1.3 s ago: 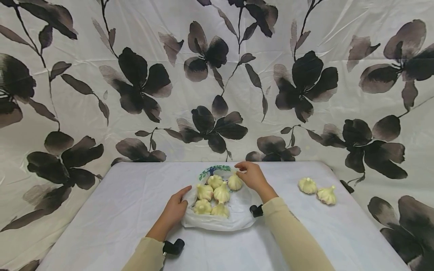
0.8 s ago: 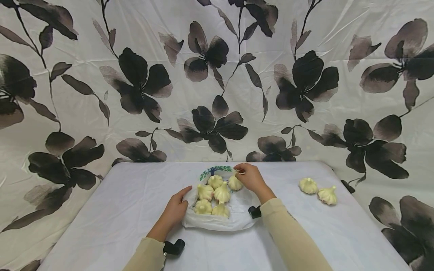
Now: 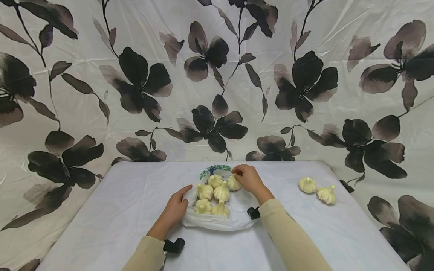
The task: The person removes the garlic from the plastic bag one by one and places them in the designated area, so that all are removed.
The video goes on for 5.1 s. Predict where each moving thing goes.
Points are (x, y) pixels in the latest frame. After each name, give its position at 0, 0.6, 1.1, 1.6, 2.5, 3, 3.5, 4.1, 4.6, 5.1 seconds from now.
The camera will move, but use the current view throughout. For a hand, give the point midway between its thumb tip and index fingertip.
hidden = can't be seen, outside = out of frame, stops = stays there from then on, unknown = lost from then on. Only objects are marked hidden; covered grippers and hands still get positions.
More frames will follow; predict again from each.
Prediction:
garlic bulb: (234, 183) (233, 183) (233, 181) (240, 179) (260, 179) (274, 180) (285, 183) (296, 186) (305, 190) (310, 194)
right hand: (227, 173) (226, 172) (228, 170) (233, 168) (256, 167) (269, 168) (280, 171) (292, 174) (300, 178) (306, 181)

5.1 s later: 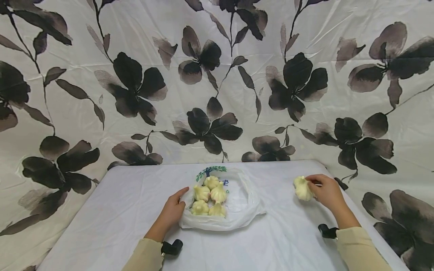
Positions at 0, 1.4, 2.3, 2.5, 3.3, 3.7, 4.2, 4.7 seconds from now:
right hand: (300, 180) (306, 185) (303, 180) (300, 178) (283, 176) (273, 177) (260, 180) (249, 184)

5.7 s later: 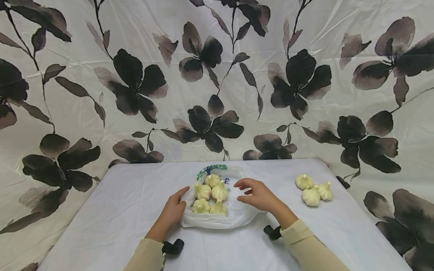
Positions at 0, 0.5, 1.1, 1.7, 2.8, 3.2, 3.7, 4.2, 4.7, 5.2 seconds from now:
garlic bulb: (218, 209) (218, 209) (218, 209) (217, 209) (223, 205) (228, 201) (242, 193) (257, 189) (275, 187) (290, 180)
right hand: (229, 191) (222, 195) (214, 200) (210, 203) (216, 195) (222, 190) (237, 182) (253, 178) (270, 176) (287, 171)

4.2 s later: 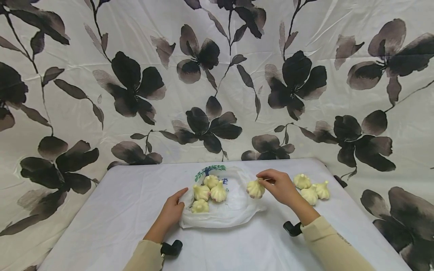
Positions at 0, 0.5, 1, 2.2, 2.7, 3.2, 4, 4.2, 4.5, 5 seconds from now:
garlic bulb: (256, 189) (273, 187) (288, 180) (319, 177) (328, 184) (331, 193) (329, 200) (327, 198) (325, 195) (324, 194)
garlic bulb: (321, 190) (321, 190) (321, 190) (321, 190) (321, 190) (321, 190) (320, 187) (319, 183) stops
right hand: (251, 178) (268, 176) (284, 170) (317, 164) (326, 171) (326, 181) (322, 189) (320, 188) (318, 185) (315, 183)

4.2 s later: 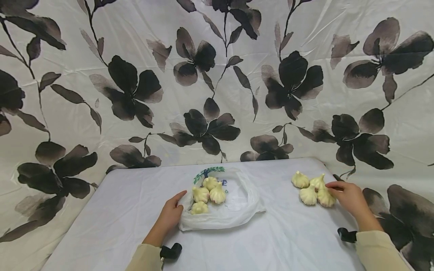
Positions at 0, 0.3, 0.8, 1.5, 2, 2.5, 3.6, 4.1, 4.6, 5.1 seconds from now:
right hand: (319, 187) (317, 185) (314, 183) (302, 176) (281, 169) (255, 169) (226, 174) (217, 179) (210, 185) (211, 187)

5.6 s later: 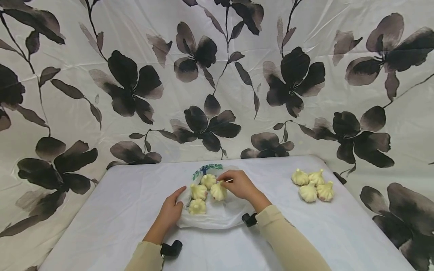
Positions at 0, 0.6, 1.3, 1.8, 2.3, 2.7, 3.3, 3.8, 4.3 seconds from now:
garlic bulb: (218, 191) (227, 186) (248, 179) (267, 178) (284, 178) (300, 179) (316, 183) (326, 192) (334, 197)
right hand: (213, 181) (223, 175) (245, 169) (264, 167) (282, 168) (296, 169) (314, 173) (322, 179) (327, 184)

